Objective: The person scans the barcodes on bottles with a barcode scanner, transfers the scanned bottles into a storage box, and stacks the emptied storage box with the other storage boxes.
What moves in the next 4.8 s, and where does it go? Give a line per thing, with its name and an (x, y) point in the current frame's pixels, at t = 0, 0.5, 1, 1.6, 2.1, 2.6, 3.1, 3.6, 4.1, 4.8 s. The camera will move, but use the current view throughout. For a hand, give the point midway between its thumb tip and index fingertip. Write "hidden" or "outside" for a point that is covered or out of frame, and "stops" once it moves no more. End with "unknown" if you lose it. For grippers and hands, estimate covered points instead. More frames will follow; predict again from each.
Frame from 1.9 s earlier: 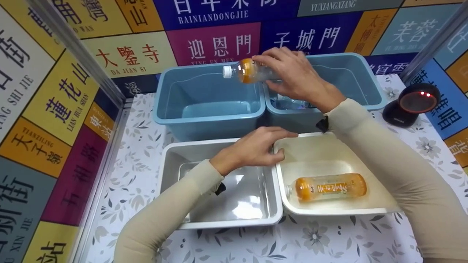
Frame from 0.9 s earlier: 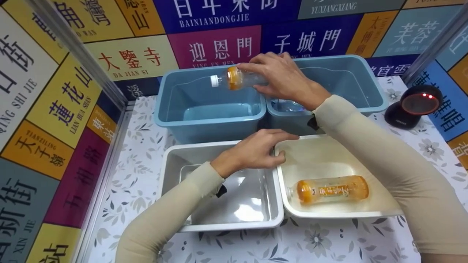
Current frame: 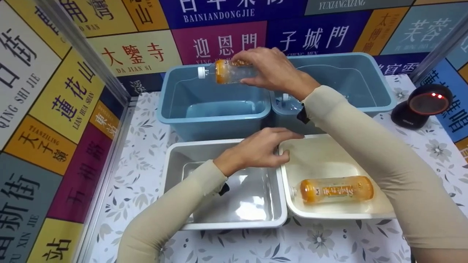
clear plastic bottle with orange label and white cap: (231, 71) (222, 70) (218, 71) (215, 72) (226, 110) stops
right hand: (241, 70) (231, 69) (227, 70) (225, 72) (226, 71) (232, 71) (238, 71) (249, 71) (260, 69) (276, 77)

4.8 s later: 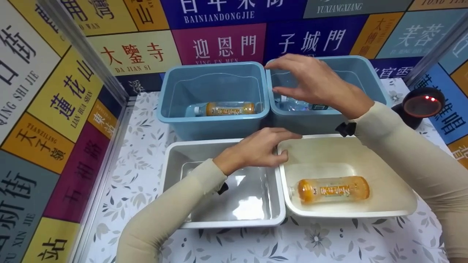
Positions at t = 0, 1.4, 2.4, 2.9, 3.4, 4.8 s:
right hand: (275, 78) (293, 96) (308, 111) (313, 119) (319, 126) (323, 140)

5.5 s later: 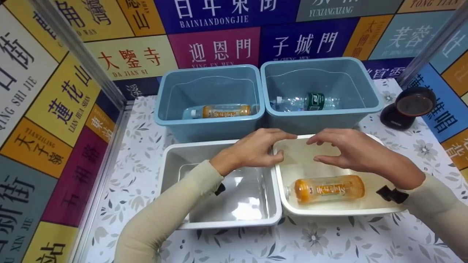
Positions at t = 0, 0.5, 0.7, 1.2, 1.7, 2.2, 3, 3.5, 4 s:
right hand: (316, 149) (315, 154) (314, 156) (313, 163) (313, 170) (313, 174) (315, 181) stops

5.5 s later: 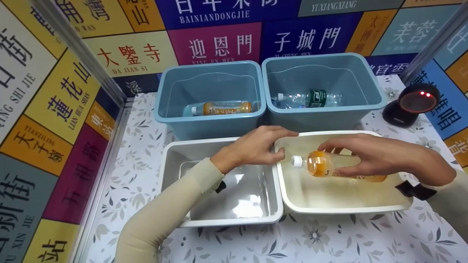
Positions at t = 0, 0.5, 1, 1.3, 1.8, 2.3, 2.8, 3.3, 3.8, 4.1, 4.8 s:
clear plastic bottle with orange label and white cap: (342, 165) (346, 160) (348, 152) (347, 149) (349, 144) (352, 138) (356, 135) (369, 126) (381, 117) (386, 114) (394, 110)
right hand: (329, 159) (335, 153) (337, 145) (337, 141) (339, 138) (344, 128) (351, 121) (364, 107) (379, 100) (384, 98) (393, 91)

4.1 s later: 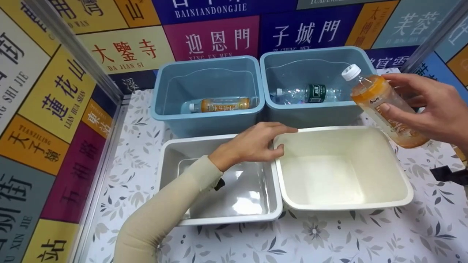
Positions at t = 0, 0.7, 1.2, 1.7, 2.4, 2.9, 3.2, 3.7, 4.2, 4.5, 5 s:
clear plastic bottle with orange label and white cap: (387, 109) (395, 104) (404, 101) (407, 99) (417, 96) (422, 95) (424, 96) (424, 97) (427, 94) (426, 93) (429, 88)
right hand: (385, 92) (394, 86) (404, 82) (408, 81) (421, 75) (425, 77) (426, 79) (426, 80) (429, 79) stops

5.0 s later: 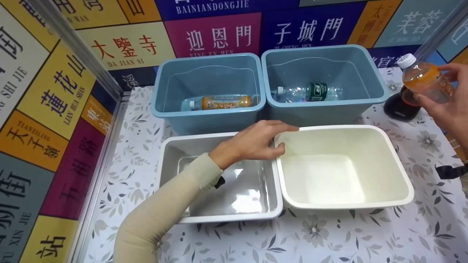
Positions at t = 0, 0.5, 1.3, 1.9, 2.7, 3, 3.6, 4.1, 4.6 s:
clear plastic bottle with orange label and white cap: (431, 88) (428, 84) (419, 76) (403, 74) (376, 76) (361, 75) (335, 75) (317, 72) (303, 70)
right hand: (434, 76) (432, 75) (425, 66) (408, 66) (380, 73) (365, 74) (341, 75) (322, 71) (308, 67)

